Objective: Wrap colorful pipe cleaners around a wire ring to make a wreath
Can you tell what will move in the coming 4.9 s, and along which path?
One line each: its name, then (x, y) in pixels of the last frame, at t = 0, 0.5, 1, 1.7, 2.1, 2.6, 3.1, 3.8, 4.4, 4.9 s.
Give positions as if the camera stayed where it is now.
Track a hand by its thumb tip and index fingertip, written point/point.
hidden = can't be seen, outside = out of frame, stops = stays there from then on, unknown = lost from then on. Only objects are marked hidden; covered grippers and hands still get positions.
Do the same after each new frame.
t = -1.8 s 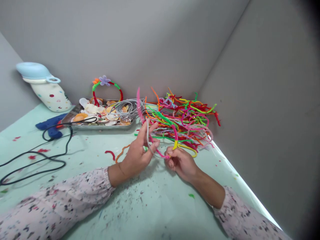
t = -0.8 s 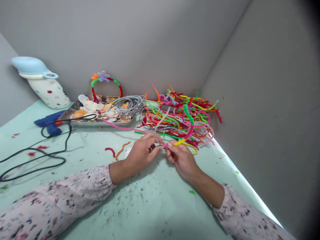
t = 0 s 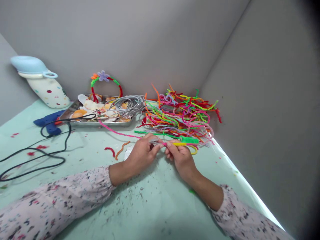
wire ring partly wrapped in green, pink and yellow: (176, 142) (174, 146) (174, 149) (172, 151) (171, 152) (173, 150) (183, 127) (172, 132) stops
long pink pipe cleaner: (130, 136) (129, 137) (129, 138) (130, 137) (130, 137) (130, 137) (144, 121) (117, 126) (123, 119) (132, 111)
left hand: (162, 144)/(163, 147) (162, 143)/(163, 145) (164, 143)/(163, 147) (165, 144)/(162, 149) (163, 144)/(162, 147) (164, 143)/(162, 145) (165, 155)/(166, 152) (161, 144)/(165, 138) (159, 146)/(162, 150) (159, 147)/(159, 152)
right hand: (168, 142)/(166, 153) (168, 145)/(165, 150) (168, 144)/(164, 147) (168, 145)/(164, 145) (168, 146)/(164, 143) (168, 144)/(166, 142) (176, 137)/(177, 135) (171, 142)/(170, 143) (168, 146)/(165, 144) (167, 147)/(166, 145)

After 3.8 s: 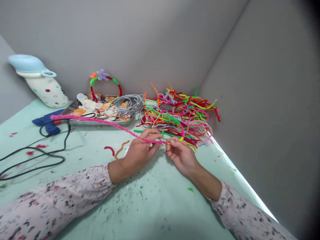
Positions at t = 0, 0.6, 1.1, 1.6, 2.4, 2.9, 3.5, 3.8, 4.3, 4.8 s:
wire ring partly wrapped in green, pink and yellow: (171, 131) (170, 130) (171, 130) (168, 131) (163, 135) (162, 137) (164, 135) (169, 136) (172, 130) (175, 129)
long pink pipe cleaner: (116, 125) (123, 118) (131, 110) (143, 109) (152, 118) (151, 120) (152, 118) (147, 111) (152, 118) (151, 117)
left hand: (160, 143)/(164, 137) (158, 145)/(162, 149) (159, 146)/(159, 151) (158, 145)/(157, 150) (155, 146)/(156, 151) (155, 146)/(154, 150) (156, 145)/(156, 147) (157, 148)/(157, 140) (157, 148)/(160, 147) (157, 148)/(163, 146)
right hand: (170, 141)/(169, 142) (167, 145)/(165, 143) (166, 146)/(165, 144) (165, 148)/(164, 146) (163, 151)/(161, 150) (164, 152)/(161, 151) (164, 149)/(162, 148) (166, 144)/(165, 143) (168, 145)/(167, 142) (169, 145)/(168, 142)

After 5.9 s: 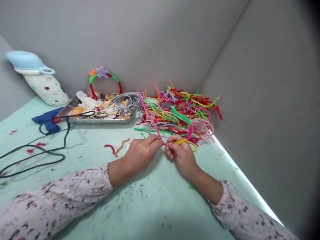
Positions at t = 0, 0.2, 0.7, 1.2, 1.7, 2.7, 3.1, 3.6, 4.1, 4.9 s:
wire ring partly wrapped in green, pink and yellow: (175, 128) (174, 128) (173, 130) (174, 134) (175, 137) (172, 140) (179, 142) (197, 133) (188, 127) (168, 130)
long pink pipe cleaner: (150, 117) (149, 117) (145, 118) (147, 118) (148, 118) (141, 121) (142, 122) (146, 122) (126, 179) (151, 188)
left hand: (158, 146)/(163, 144) (158, 145)/(163, 144) (158, 145)/(160, 144) (157, 145)/(161, 143) (156, 144)/(160, 142) (150, 145)/(156, 144) (156, 148)/(165, 142) (163, 148)/(166, 147) (161, 144)/(168, 138) (160, 143)/(163, 139)
right hand: (169, 143)/(169, 141) (169, 143)/(169, 142) (168, 144)/(169, 143) (166, 142)/(165, 148) (166, 141)/(165, 147) (164, 143)/(164, 153) (167, 140)/(166, 148) (178, 138)/(176, 143) (175, 141)/(176, 147) (169, 139)/(168, 145)

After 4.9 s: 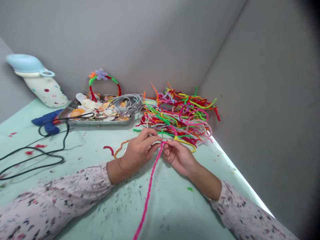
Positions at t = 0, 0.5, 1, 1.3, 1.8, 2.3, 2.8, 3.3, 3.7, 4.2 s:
long pink pipe cleaner: (150, 189) (175, 189) (160, 94) (155, 97) (158, 99) (159, 111) (159, 114) (160, 114) (159, 113) (156, 118)
left hand: (158, 144)/(162, 140) (160, 145)/(162, 143) (159, 145)/(162, 144) (159, 144)/(160, 147) (159, 143)/(157, 149) (158, 143)/(156, 149) (156, 143)/(155, 148) (156, 146)/(159, 140) (158, 145)/(163, 142) (158, 145)/(162, 143)
right hand: (167, 140)/(167, 145) (167, 141)/(166, 146) (165, 142)/(163, 148) (165, 143)/(163, 149) (164, 144)/(162, 150) (163, 145)/(161, 151) (162, 145)/(160, 150) (166, 142)/(163, 148) stops

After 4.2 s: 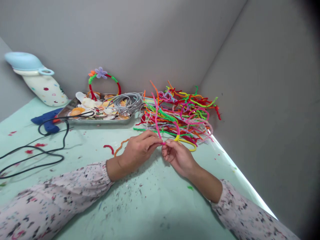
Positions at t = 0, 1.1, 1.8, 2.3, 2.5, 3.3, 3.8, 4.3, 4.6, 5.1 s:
wire ring partly wrapped in green, pink and yellow: (166, 128) (172, 124) (173, 124) (172, 127) (170, 129) (176, 137) (191, 124) (164, 130) stops
long pink pipe cleaner: (157, 117) (155, 118) (155, 118) (155, 118) (155, 118) (154, 117) (156, 124) (136, 186) (135, 190) (137, 188)
right hand: (166, 141)/(164, 147) (167, 142)/(165, 148) (167, 142)/(165, 150) (167, 143)/(166, 153) (166, 143)/(165, 152) (169, 138)/(167, 149) (176, 139)/(178, 146) (170, 139)/(171, 146) (169, 138)/(169, 145) (169, 138)/(168, 145)

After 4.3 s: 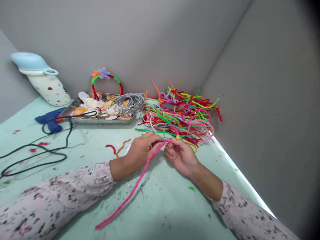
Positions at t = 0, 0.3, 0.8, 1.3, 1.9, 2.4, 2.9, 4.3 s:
wire ring partly wrapped in green, pink and yellow: (166, 130) (166, 130) (167, 131) (167, 131) (167, 131) (166, 132) (167, 132) (161, 123)
long pink pipe cleaner: (137, 186) (136, 190) (138, 188) (158, 189) (138, 188) (147, 100) (148, 98) (136, 95)
left hand: (162, 144)/(165, 144) (162, 143)/(161, 143) (161, 142)/(164, 138) (161, 143)/(163, 141) (160, 142)/(162, 143) (162, 142)/(162, 144) (161, 142)/(162, 146) (155, 134)/(155, 141)
right hand: (172, 139)/(172, 147) (171, 138)/(170, 146) (170, 138)/(169, 145) (169, 139)/(168, 146) (168, 140)/(166, 147) (167, 141)/(166, 147) (167, 141)/(165, 147) (161, 134)/(159, 141)

